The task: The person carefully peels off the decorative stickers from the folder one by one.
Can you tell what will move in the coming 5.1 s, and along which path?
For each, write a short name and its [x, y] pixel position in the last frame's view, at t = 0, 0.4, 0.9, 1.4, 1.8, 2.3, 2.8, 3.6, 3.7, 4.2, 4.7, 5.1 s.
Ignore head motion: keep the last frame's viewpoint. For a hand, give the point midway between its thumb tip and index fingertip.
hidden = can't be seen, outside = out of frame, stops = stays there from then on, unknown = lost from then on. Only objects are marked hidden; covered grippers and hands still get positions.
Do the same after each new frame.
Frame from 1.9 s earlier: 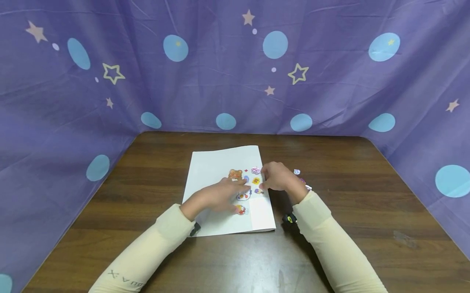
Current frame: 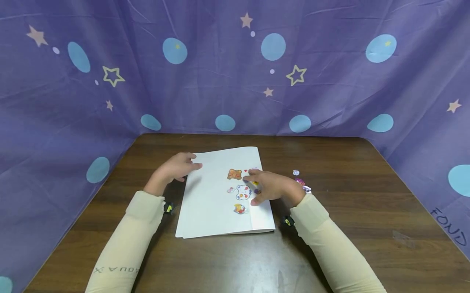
white animal-shaped sticker with blue outline: [243, 192] [243, 192] [243, 192] [243, 192] [243, 192] [243, 192] [243, 192] [244, 185] [244, 185] [245, 184] [246, 182] [249, 180]

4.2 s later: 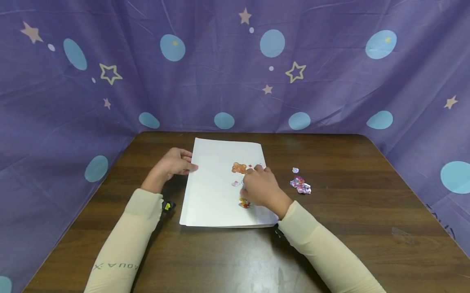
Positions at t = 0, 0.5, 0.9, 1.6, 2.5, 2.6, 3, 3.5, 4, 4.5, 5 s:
white animal-shaped sticker with blue outline: [245, 182] [245, 181] [248, 178] [261, 174] [296, 161] [297, 161] hidden hidden hidden [307, 166] [307, 166]
right hand: [242, 190] [246, 187] [250, 185] [262, 174] [296, 164] [298, 162] [295, 171] [294, 172] [283, 170] [269, 179] [259, 185]

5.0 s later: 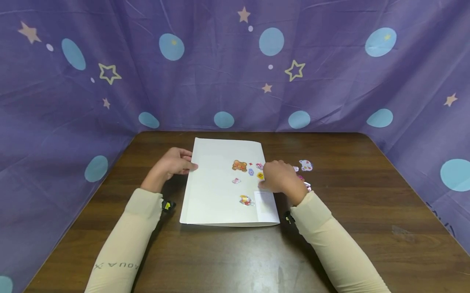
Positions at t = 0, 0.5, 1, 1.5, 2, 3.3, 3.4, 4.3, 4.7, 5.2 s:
small purple rattle-shaped sticker: [261, 186] hidden hidden hidden hidden hidden hidden hidden hidden [290, 182]
right hand: [259, 184] [258, 184] [256, 184] [257, 182] [262, 181] [285, 176] [284, 177] [265, 180] [255, 190] [244, 199]

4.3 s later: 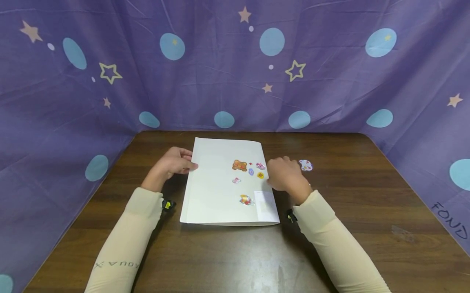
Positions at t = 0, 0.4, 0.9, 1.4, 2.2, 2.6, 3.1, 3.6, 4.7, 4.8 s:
right hand: [266, 179] [255, 190] [245, 198] [241, 203] [238, 202] [238, 201] [240, 197] stops

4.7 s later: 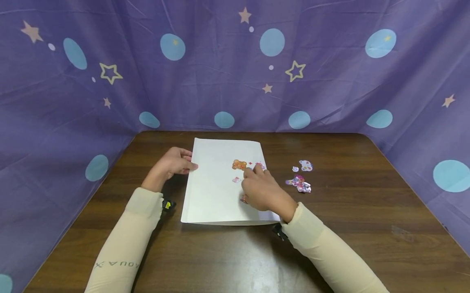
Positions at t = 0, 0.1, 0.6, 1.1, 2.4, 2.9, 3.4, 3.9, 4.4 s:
yellow and red cartoon sticker: [243, 199] [243, 199] [244, 199] [256, 188] [284, 178] [285, 179] hidden hidden hidden
right hand: [242, 199] [242, 199] [244, 199] [255, 189] [285, 177] [284, 176] [273, 175] [260, 173] [255, 174]

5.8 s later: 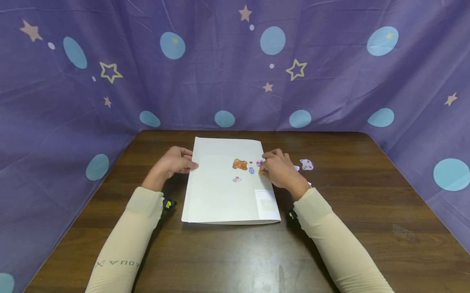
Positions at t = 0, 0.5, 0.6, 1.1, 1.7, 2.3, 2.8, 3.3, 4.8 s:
yellow flower sticker: [261, 172] [270, 165] [274, 165] [282, 170] [282, 171] hidden hidden hidden [282, 173]
right hand: [255, 173] [265, 165] [269, 166] [280, 172] [279, 174] [268, 171] [256, 165] [254, 165] [265, 157]

